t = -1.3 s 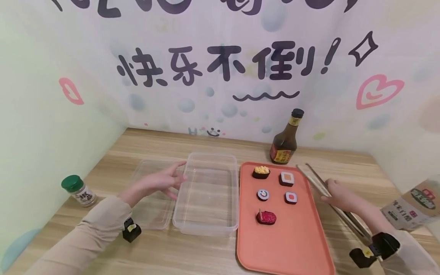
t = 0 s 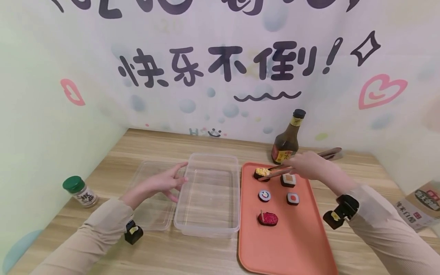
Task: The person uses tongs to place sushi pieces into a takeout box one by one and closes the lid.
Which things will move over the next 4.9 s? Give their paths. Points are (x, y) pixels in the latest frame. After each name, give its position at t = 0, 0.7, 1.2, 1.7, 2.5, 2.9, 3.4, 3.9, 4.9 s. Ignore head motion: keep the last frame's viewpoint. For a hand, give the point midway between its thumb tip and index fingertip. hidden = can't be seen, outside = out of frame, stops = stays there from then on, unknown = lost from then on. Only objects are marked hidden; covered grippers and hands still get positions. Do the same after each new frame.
metal tongs: (300, 163) (291, 145) (248, 149) (231, 152) (285, 149) (330, 169) (337, 176) (336, 169) (272, 150)
yellow-topped sushi: (262, 173) (246, 151) (211, 163) (202, 169) stops
square sushi with orange center: (289, 180) (289, 180) (289, 180) (289, 180) (289, 180) (289, 180) (288, 179) (286, 170) (229, 160)
right hand: (286, 172) (273, 151) (232, 158) (220, 162) (268, 154) (309, 172) (315, 179) (314, 170) (257, 156)

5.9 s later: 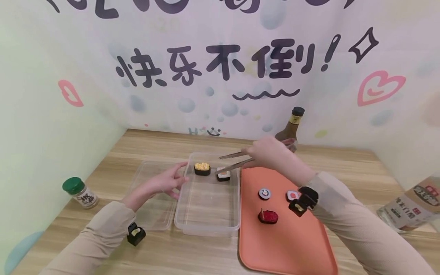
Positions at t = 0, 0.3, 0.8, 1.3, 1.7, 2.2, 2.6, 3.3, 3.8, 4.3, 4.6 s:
metal tongs: (257, 154) (279, 152) (311, 180) (315, 184) (315, 172) (291, 150) (254, 156) (234, 173) (304, 164) (350, 190) (349, 195)
round smiley-face sushi: (265, 194) (265, 194) (265, 194) (265, 192) (263, 176) (239, 153) (209, 169) (196, 194) stops
right hand: (245, 162) (263, 157) (294, 182) (299, 187) (298, 173) (284, 147) (241, 162) (223, 177) (289, 168) (330, 192) (333, 197)

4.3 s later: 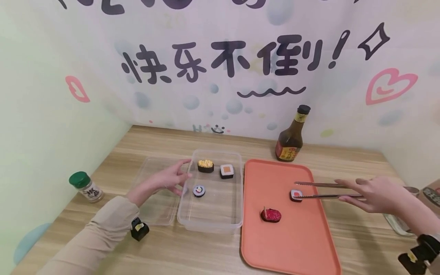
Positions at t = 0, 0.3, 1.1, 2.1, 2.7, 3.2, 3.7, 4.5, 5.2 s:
metal tongs: (356, 191) (355, 196) (334, 174) (253, 171) (268, 169) (312, 186) (321, 200) (321, 173) (260, 167)
small sushi with red center: (296, 196) (296, 195) (273, 172) (222, 191) stops
red-topped oval sushi: (271, 215) (271, 215) (271, 215) (271, 215) (271, 215) (271, 215) (272, 215) (264, 170) (211, 176)
right hand: (336, 192) (338, 197) (318, 175) (249, 180) (257, 175) (305, 189) (315, 204) (314, 173) (256, 173)

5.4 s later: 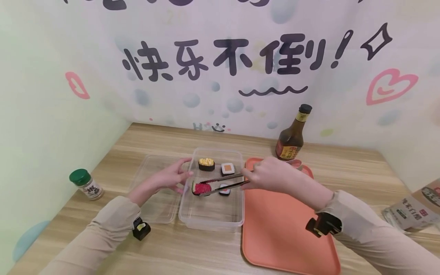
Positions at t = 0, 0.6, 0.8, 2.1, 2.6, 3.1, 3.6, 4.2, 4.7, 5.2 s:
metal tongs: (250, 176) (239, 194) (243, 192) (336, 178) (347, 206) (349, 210) (346, 212) stops
red-topped oval sushi: (202, 189) (197, 212) stops
left hand: (191, 165) (191, 165) (192, 165) (192, 165) (192, 165) (192, 165) (191, 168) (163, 162) (143, 161) (140, 161)
right hand: (244, 181) (236, 201) (239, 199) (326, 179) (340, 207) (337, 196) (322, 176) (209, 149) (164, 156) (165, 157)

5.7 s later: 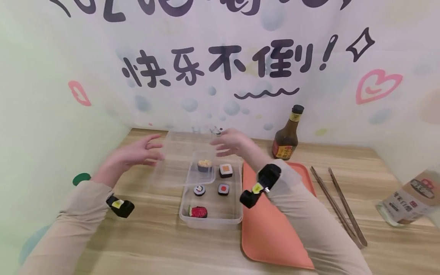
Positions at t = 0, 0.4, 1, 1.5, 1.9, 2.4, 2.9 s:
clear plastic lid: (188, 159) (219, 155) (227, 154) (218, 170) (213, 183) (213, 186) hidden
left hand: (162, 144) (192, 137) (201, 144) (195, 152) (191, 167) (195, 156) unknown
right hand: (214, 138) (246, 136) (253, 144) (241, 155) (237, 171) (236, 155) unknown

